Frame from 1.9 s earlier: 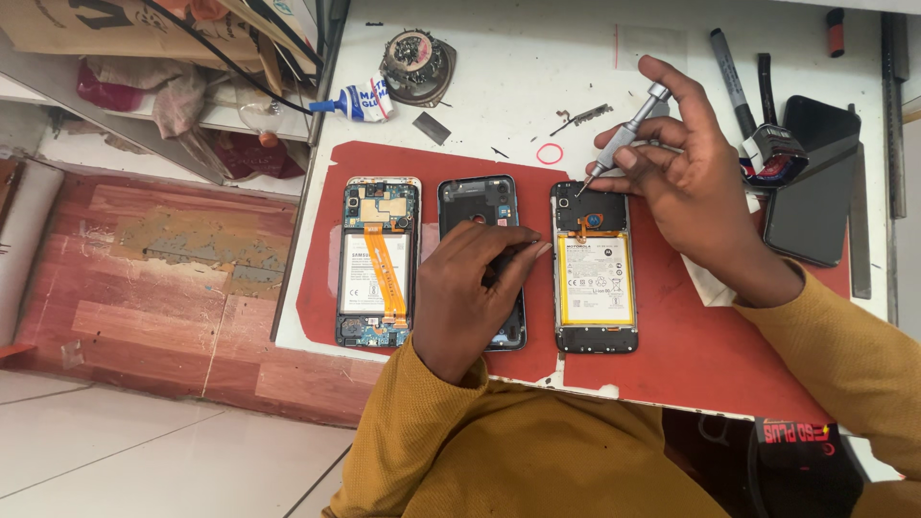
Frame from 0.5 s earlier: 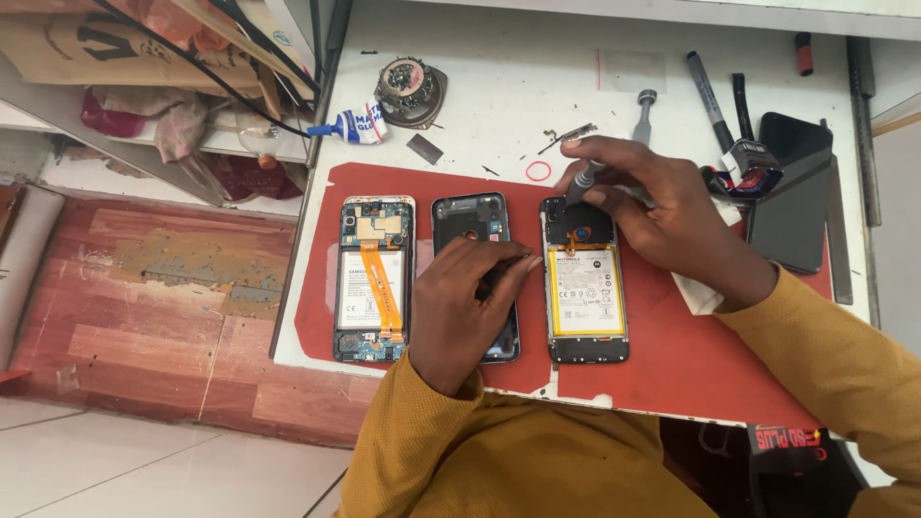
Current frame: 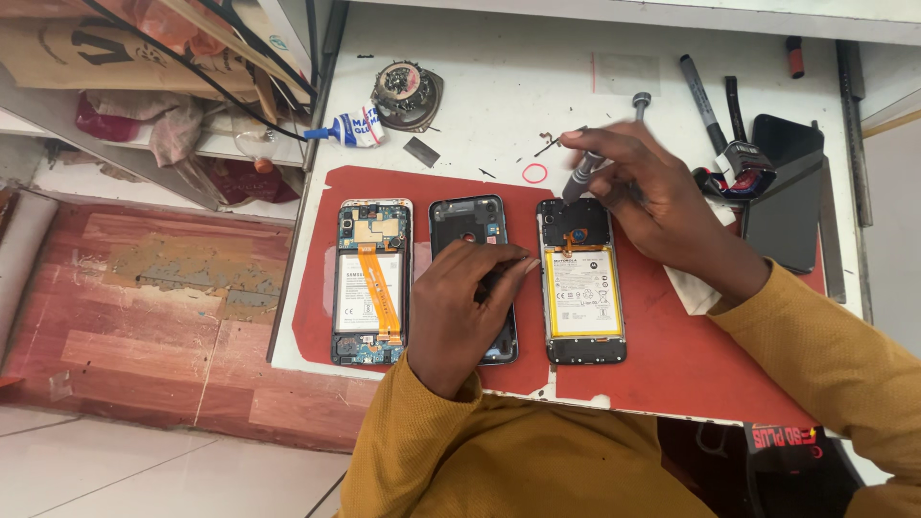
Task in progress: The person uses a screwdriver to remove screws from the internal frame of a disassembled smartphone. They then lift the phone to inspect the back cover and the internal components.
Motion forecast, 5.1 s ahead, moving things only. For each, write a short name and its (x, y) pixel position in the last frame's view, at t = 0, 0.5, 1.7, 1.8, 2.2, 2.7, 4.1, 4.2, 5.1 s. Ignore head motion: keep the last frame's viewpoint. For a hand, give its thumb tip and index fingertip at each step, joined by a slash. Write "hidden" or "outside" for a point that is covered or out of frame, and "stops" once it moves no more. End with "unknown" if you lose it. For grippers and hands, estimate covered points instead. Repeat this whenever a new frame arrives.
silver precision screwdriver: (580, 176) (577, 187) (590, 166) (587, 168) (577, 202) (575, 200) (640, 191) stops
left hand: (529, 264)/(519, 254) (522, 259)/(519, 253) (534, 267)/(524, 258) (536, 268)/(523, 259) (530, 266)/(518, 255) (533, 266)/(523, 255) (561, 296)/(554, 278) (561, 295)/(554, 273) (564, 299)/(553, 282)
right hand: (595, 187)/(568, 141) (588, 193)/(559, 156) (594, 178)/(595, 104) (584, 185)/(579, 117) (582, 217)/(590, 130) (575, 223)/(594, 124) (631, 200)/(668, 119) (632, 203)/(667, 122) (636, 207)/(655, 126)

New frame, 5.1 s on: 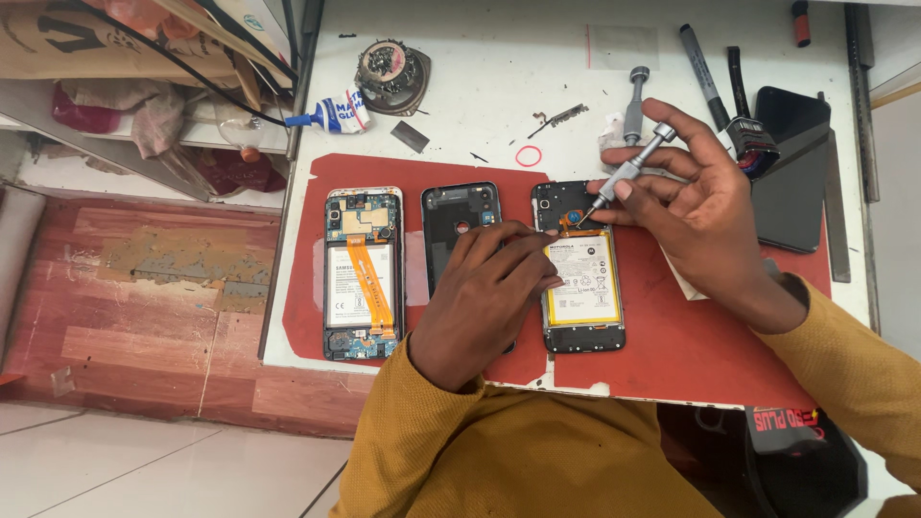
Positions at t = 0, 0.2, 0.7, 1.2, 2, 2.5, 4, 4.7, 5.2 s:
silver precision screwdriver: (627, 173) (627, 174) (627, 175) (630, 172) (611, 201) (608, 194) (595, 206) (593, 209) (618, 224)
left hand: (554, 285)/(542, 268) (553, 285)/(544, 268) (552, 284)/(542, 269) (555, 285)/(542, 273) (554, 285)/(541, 269) (549, 282)/(540, 265) (564, 321)/(546, 313) (535, 296)/(540, 288) (549, 287)/(529, 278)
right hand: (627, 188)/(646, 102) (630, 191)/(646, 104) (632, 193)/(645, 104) (633, 188)/(651, 100) (618, 223)/(612, 150) (616, 216)/(600, 158) (619, 206)/(588, 166) (592, 230)/(591, 170) (616, 246)/(662, 146)

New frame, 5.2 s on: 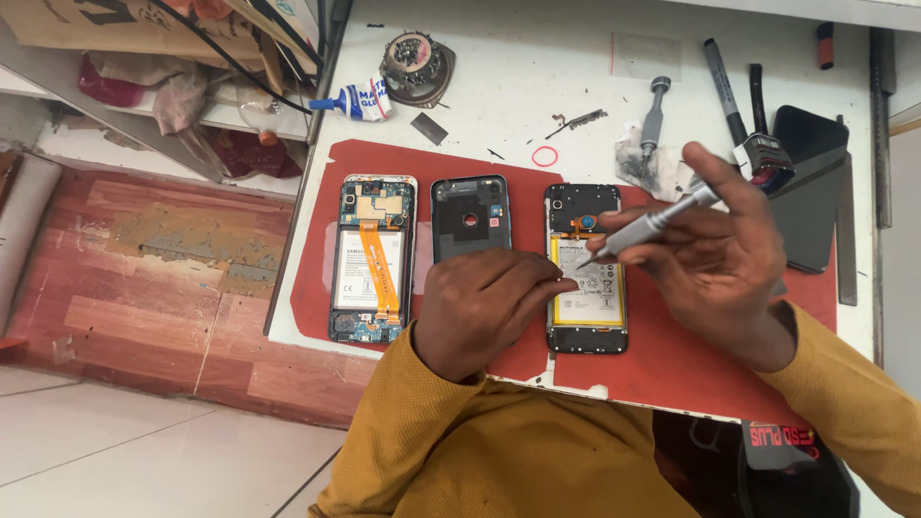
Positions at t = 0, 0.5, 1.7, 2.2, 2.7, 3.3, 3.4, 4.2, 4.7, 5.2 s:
silver precision screwdriver: (643, 229) (624, 241) (625, 376) (757, 227) (742, 212) (696, 237) (685, 217) (714, 202) (694, 193) (677, 212)
open phone with yellow-edged battery: (586, 268) (586, 268) (607, 285) (602, 275) (594, 274) (592, 282) (593, 281) (590, 276) (595, 276) (603, 277)
left hand: (568, 287)/(550, 277) (571, 286)/(550, 277) (650, 300)/(592, 190) (625, 268)/(596, 192) (614, 264)/(593, 193) (615, 261)/(588, 195) (617, 261)/(588, 194) (612, 261)/(581, 194) (620, 264)/(586, 173) (630, 267)/(589, 166)
right hand: (640, 250)/(695, 153) (625, 266)/(667, 170) (645, 406)/(582, 366) (745, 247)/(802, 151) (722, 231)/(841, 164) (687, 257)/(770, 153) (673, 236)/(760, 130) (700, 211)/(809, 139) (680, 210)/(777, 121) (665, 231)/(779, 147)

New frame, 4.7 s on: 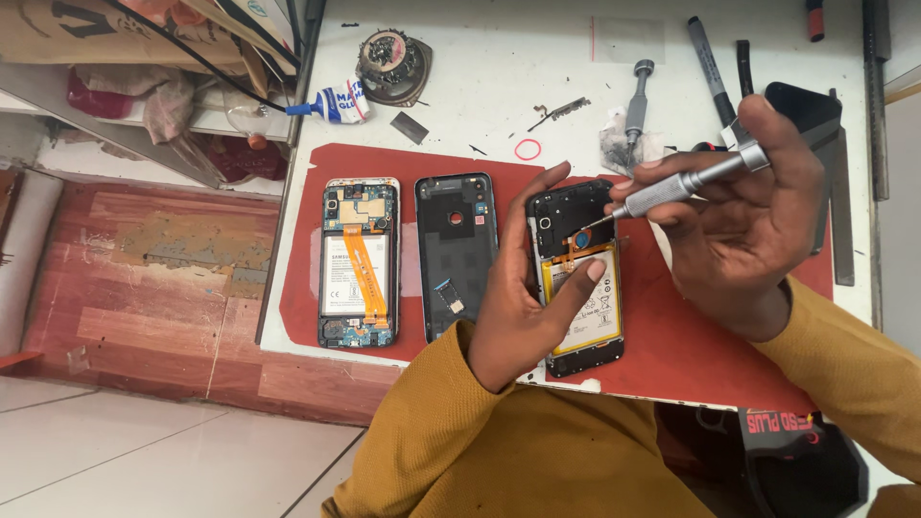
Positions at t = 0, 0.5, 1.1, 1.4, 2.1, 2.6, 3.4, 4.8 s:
silver precision screwdriver: (672, 189) (657, 209) (654, 219) (621, 221) (595, 219) (586, 227) (584, 230) (609, 200)
open phone with yellow-edged battery: (576, 279) (584, 280) (590, 282) (591, 280) (589, 286) (594, 288) (590, 291) (711, 341)
left hand: (601, 266)/(563, 171) (612, 268)/(565, 164) (613, 268)/(568, 165) (614, 268)/(556, 165) (608, 262)/(575, 208) (611, 265)/(571, 200) (609, 268)/(574, 215) (676, 376)/(706, 313)
right hand: (660, 207)/(754, 110) (645, 230)/(755, 139) (636, 245)/(730, 166) (629, 225)/(646, 187) (601, 219)/(585, 195) (619, 218)/(581, 207) (616, 211)/(583, 198) (584, 211)/(585, 168)

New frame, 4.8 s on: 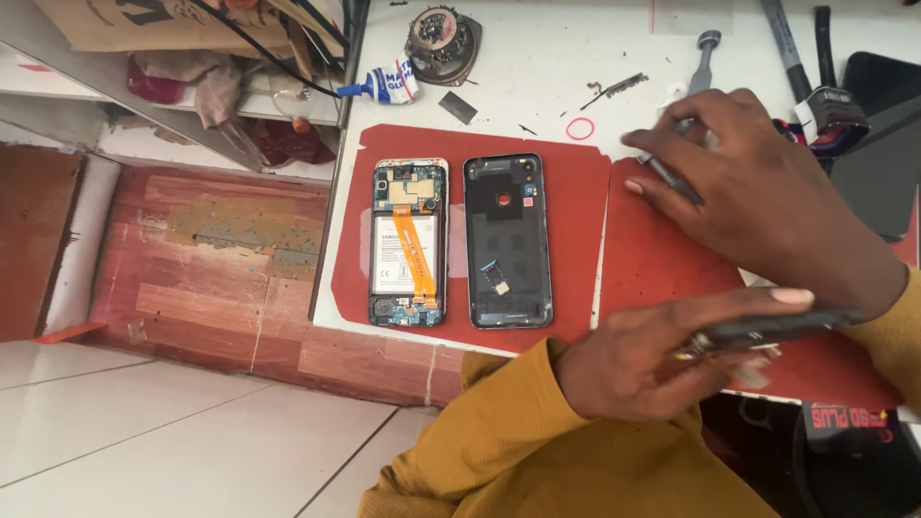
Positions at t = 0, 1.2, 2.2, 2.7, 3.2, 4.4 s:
silver precision screwdriver: (671, 177) (676, 204) stops
open phone with yellow-edged battery: (770, 329) (750, 335) (678, 307) (666, 302) (647, 288) (615, 282)
blue phone back cover with black interior: (508, 240) (508, 240) (502, 236) (726, 90) hidden (679, 266)
small SIM card tray: (495, 276) (501, 284) (569, 235) stops
left hand: (727, 365)/(768, 300) (727, 369)/(758, 307) (713, 347)/(698, 277) (687, 311)/(693, 254) (661, 267)/(673, 250) (574, 239)/(648, 213)
right hand: (636, 190)/(640, 145) (501, 309)/(488, 276) (525, 206)/(550, 203) (806, 80)/(814, 77) unknown

